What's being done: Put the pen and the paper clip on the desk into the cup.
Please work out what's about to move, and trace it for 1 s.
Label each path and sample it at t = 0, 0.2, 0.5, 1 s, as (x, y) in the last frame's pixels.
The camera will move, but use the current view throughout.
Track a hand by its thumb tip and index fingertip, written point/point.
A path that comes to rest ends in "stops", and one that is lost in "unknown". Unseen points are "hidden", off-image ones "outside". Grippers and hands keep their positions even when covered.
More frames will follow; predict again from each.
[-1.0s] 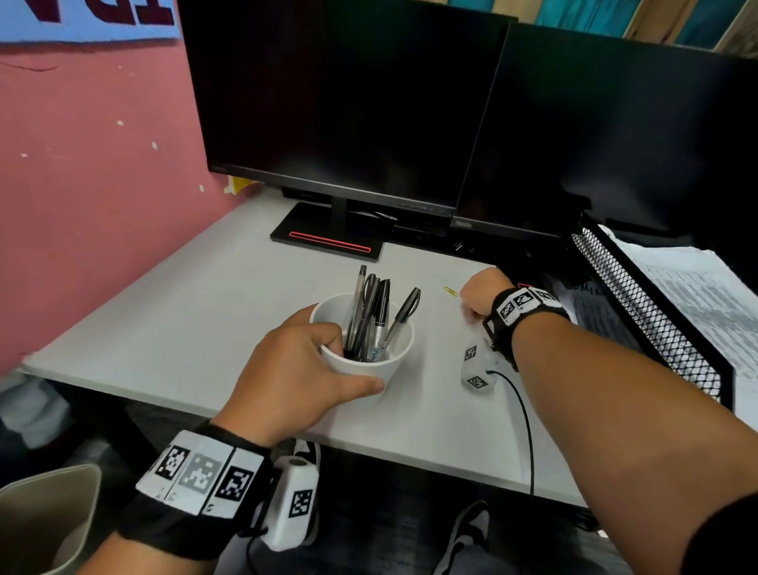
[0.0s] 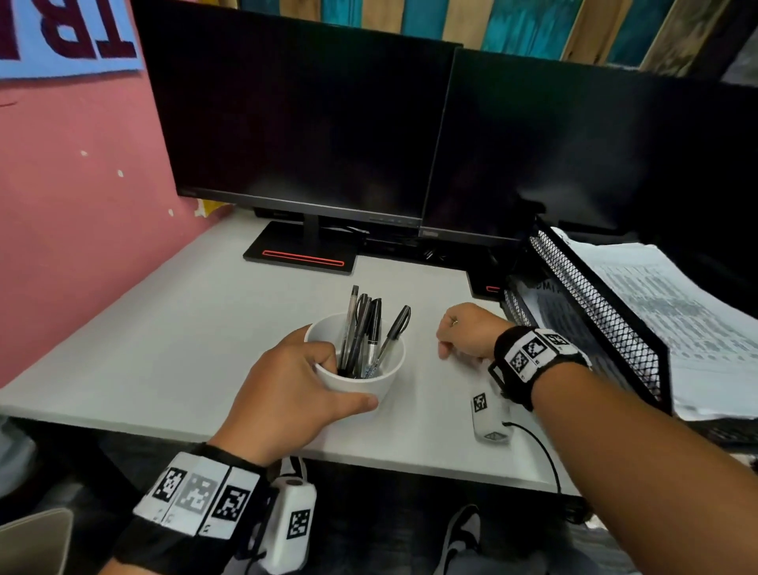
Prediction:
left hand: (376, 406)/(326, 394) (398, 419)/(361, 405) (437, 430)/(397, 415) (430, 412)/(397, 396)
right hand: (445, 334)/(439, 341) (483, 287)/(458, 289) (452, 264)/(432, 275) (474, 347)/(463, 336)

